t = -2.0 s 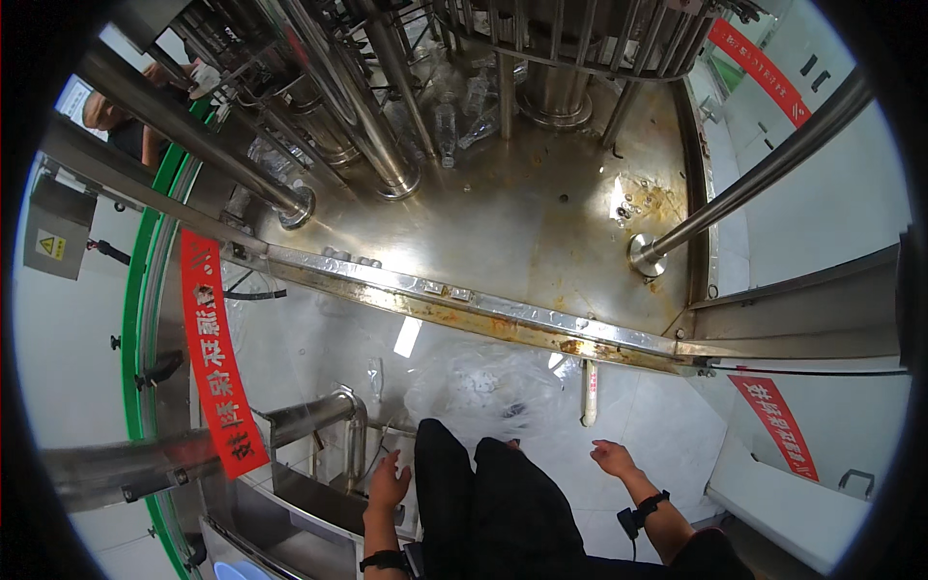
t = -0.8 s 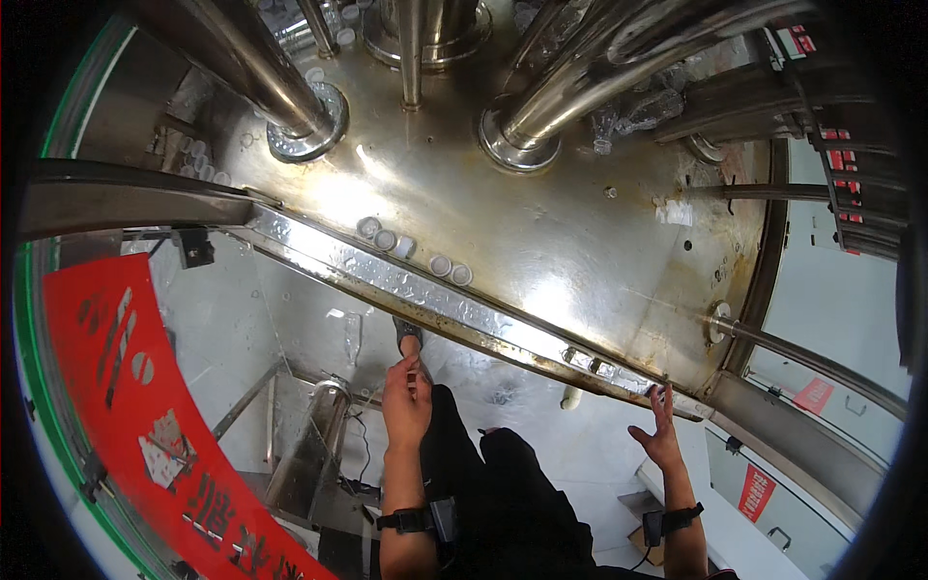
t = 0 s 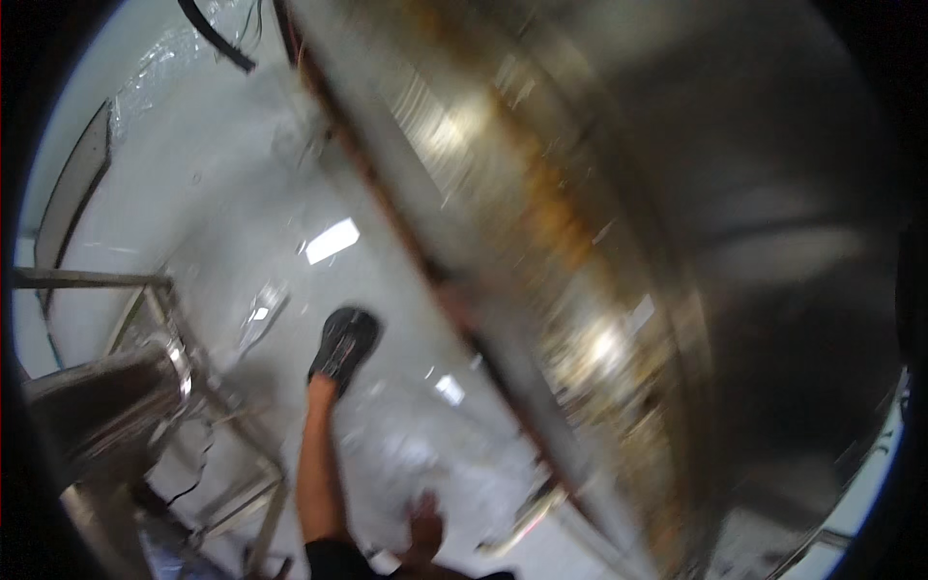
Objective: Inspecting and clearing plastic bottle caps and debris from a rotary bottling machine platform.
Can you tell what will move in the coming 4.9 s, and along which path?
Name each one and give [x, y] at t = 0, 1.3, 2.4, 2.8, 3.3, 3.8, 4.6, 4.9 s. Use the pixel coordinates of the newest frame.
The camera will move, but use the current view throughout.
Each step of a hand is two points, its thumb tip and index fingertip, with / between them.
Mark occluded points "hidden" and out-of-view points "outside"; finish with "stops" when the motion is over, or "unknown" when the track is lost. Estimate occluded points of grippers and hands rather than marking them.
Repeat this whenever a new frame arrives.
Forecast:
clear empty plastic bottle: [870, 195] [870, 195] [870, 195] [876, 221] [882, 261] hidden hidden hidden
left hand: [369, 391]/[356, 370] [483, 553]/[484, 526] outside outside outside [626, 6]/outside outside unknown
right hand: outside outside [777, 549]/[797, 504] [761, 256]/[780, 253] [819, 336]/[808, 321] [866, 341]/[865, 316] unknown

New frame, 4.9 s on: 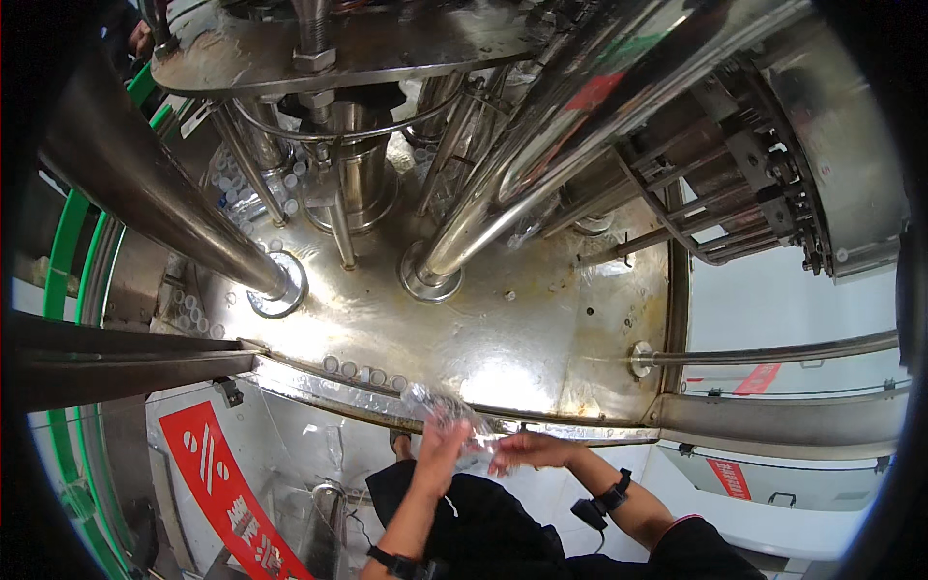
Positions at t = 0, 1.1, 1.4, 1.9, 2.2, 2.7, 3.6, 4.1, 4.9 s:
bunch of white bottle caps: [348, 370] [333, 352] [378, 363] [441, 427] [449, 428] [474, 449] [491, 459] [518, 455] [515, 447]
white bottle cap: [378, 377] [378, 377] [378, 377] [378, 377] [378, 377] [378, 377] [378, 377] [404, 355] hidden
left hand: [458, 427]/[455, 416] [412, 503]/[399, 491] [383, 458]/[375, 447] [395, 449]/[382, 435] [378, 465]/[347, 439] [418, 457]/[410, 437] [385, 416]/[382, 405] [400, 374]/[397, 354] [417, 391]/[406, 372]
right hand: [499, 458]/[484, 456] [346, 366]/[324, 347] [376, 358]/[362, 363] [433, 402]/[409, 428] [444, 402]/[414, 416] [462, 434]/[417, 435] [471, 446]/[467, 454] [509, 440]/[495, 449] [503, 435]/[491, 447]

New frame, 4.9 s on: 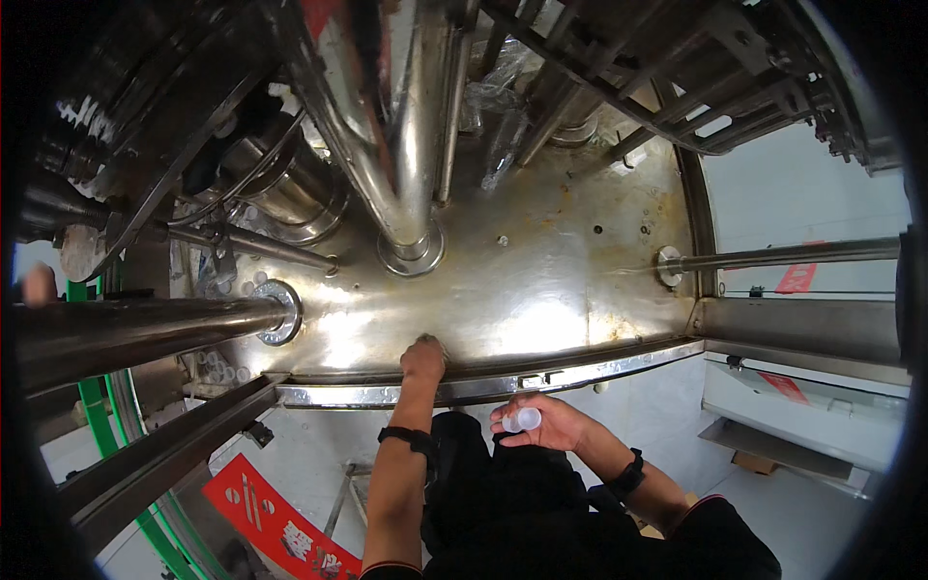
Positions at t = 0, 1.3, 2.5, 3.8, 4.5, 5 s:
clear plastic bag: hidden [529, 417] [529, 417] [508, 371] [535, 390] [551, 397]
left hand: [441, 362]/[426, 345] [494, 456]/[491, 435] [497, 479]/[500, 469] [490, 355]/[513, 326] [492, 368]/[501, 324] [516, 387]/[535, 346]
right hand: [518, 401]/[508, 416] [562, 422]/[557, 425] [556, 469]/[554, 458] [514, 405]/[511, 404] [537, 417]/[529, 426] [536, 423]/[529, 428]

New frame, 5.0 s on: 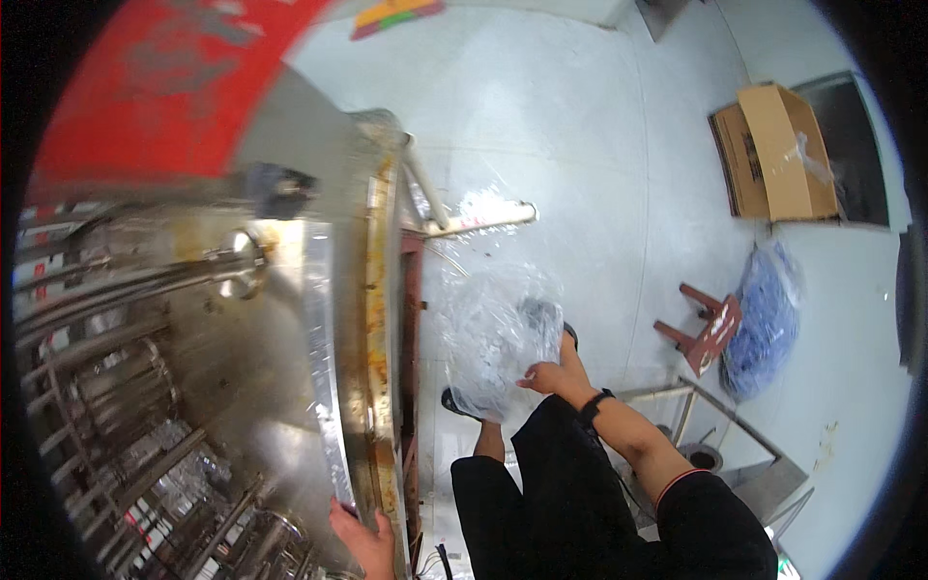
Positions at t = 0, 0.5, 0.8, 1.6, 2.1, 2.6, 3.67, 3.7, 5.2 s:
clear plastic bag: [496, 342] [461, 403] [415, 508] hidden hidden hidden hidden hidden hidden
left hand: [378, 519]/[334, 500] [408, 559]/[371, 561] [406, 578]/outside [365, 563]/[368, 564] [362, 563]/[365, 563] [361, 560]/[365, 560] [357, 557]/[360, 556] [364, 558]/[367, 557] [364, 562]/[368, 563]
right hand: [516, 385]/[529, 379] [507, 363]/[520, 360] [416, 429]/[430, 421] [340, 564]/[337, 562] [296, 537]/[294, 531] [295, 540]/[294, 536] [319, 553]/[321, 547] [330, 564]/[333, 558] outside

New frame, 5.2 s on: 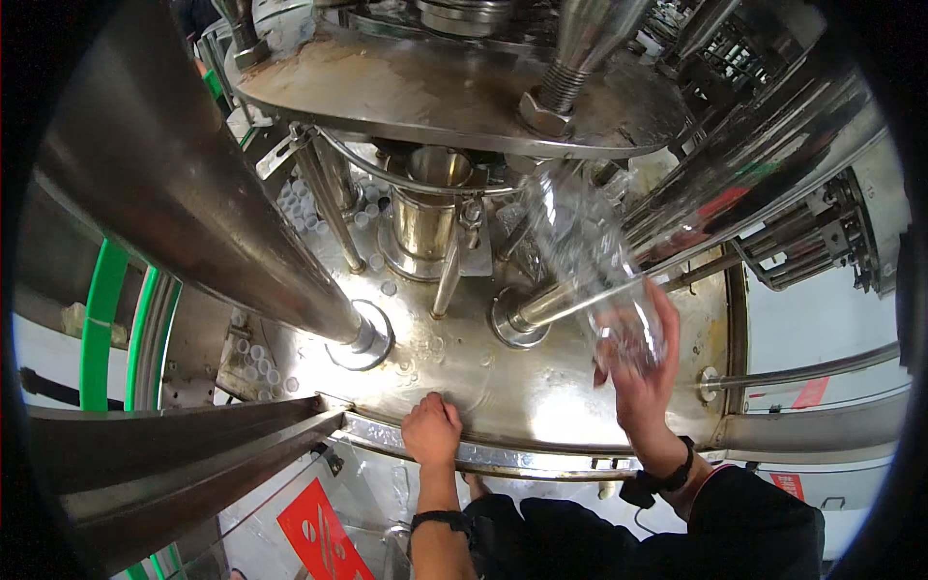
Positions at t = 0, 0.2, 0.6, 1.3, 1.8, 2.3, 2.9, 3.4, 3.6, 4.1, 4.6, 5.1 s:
clear empty plastic bottle: [592, 268] [573, 229] [528, 251] [518, 443] [604, 274] [607, 204] [602, 235] [606, 211] [619, 202] [592, 202] [642, 216] [606, 233]
left hand: [445, 405]/[438, 407] [449, 403]/[442, 403] [449, 401]/[442, 402] [508, 433]/[482, 419] [650, 348]/[576, 302] [578, 181]/[583, 179] [576, 221]/[572, 214] [565, 201]/[595, 202] [583, 189]/[598, 182] [569, 198]/[537, 174] [611, 203]/[617, 196] [593, 240]/[562, 225]
right hand: [605, 354]/[649, 283] [580, 292]/[614, 215] [597, 360]/[616, 250] [545, 486]/[548, 428] [598, 471]/[603, 430] [643, 501]/[651, 465] [644, 489]/[650, 455] [644, 490]/[653, 456] [641, 491]/[650, 456] [638, 492]/[646, 457] [645, 497]/[654, 465] [642, 501]/[650, 471]

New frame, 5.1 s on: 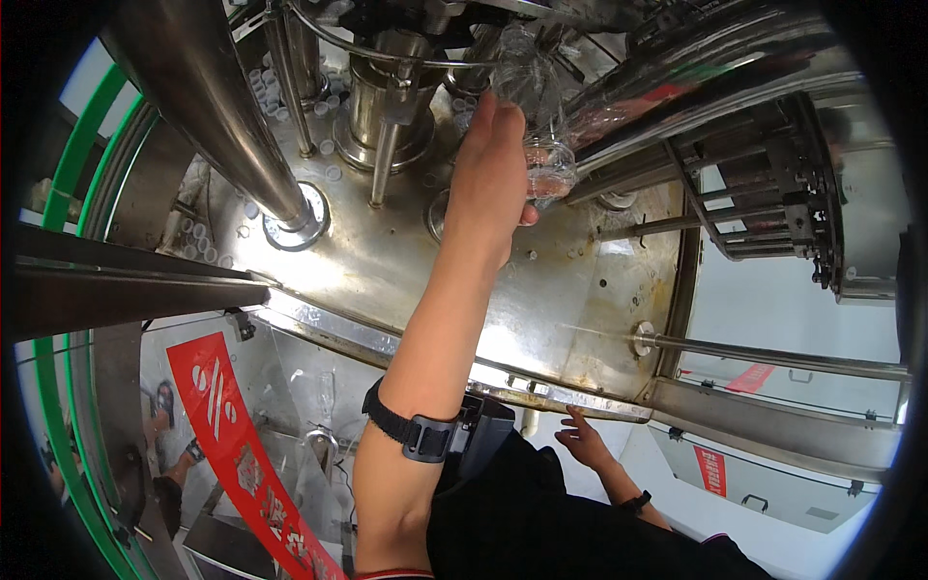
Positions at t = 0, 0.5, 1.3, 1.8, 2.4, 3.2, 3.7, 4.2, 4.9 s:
clear empty plastic bottle: [534, 119] [539, 105] [519, 99] [520, 121] [416, 334] [382, 426] hidden hidden hidden
left hand: [513, 113]/[496, 112] [567, 106]/[498, 97] [543, 111]/[473, 102] [550, 173]/[477, 123] [419, 383]/[396, 350] [363, 444]/[367, 439] [336, 372]/[312, 370] [317, 306]/[302, 332] [319, 316]/[307, 338]
right hand: [558, 437]/[570, 408] [563, 441]/[574, 410] [563, 446]/[573, 418] [563, 445]/[574, 418] [551, 437]/[562, 411] [530, 419]/[538, 389] [519, 403]/[526, 373] [388, 292]/[379, 268] [343, 210]/[332, 196]

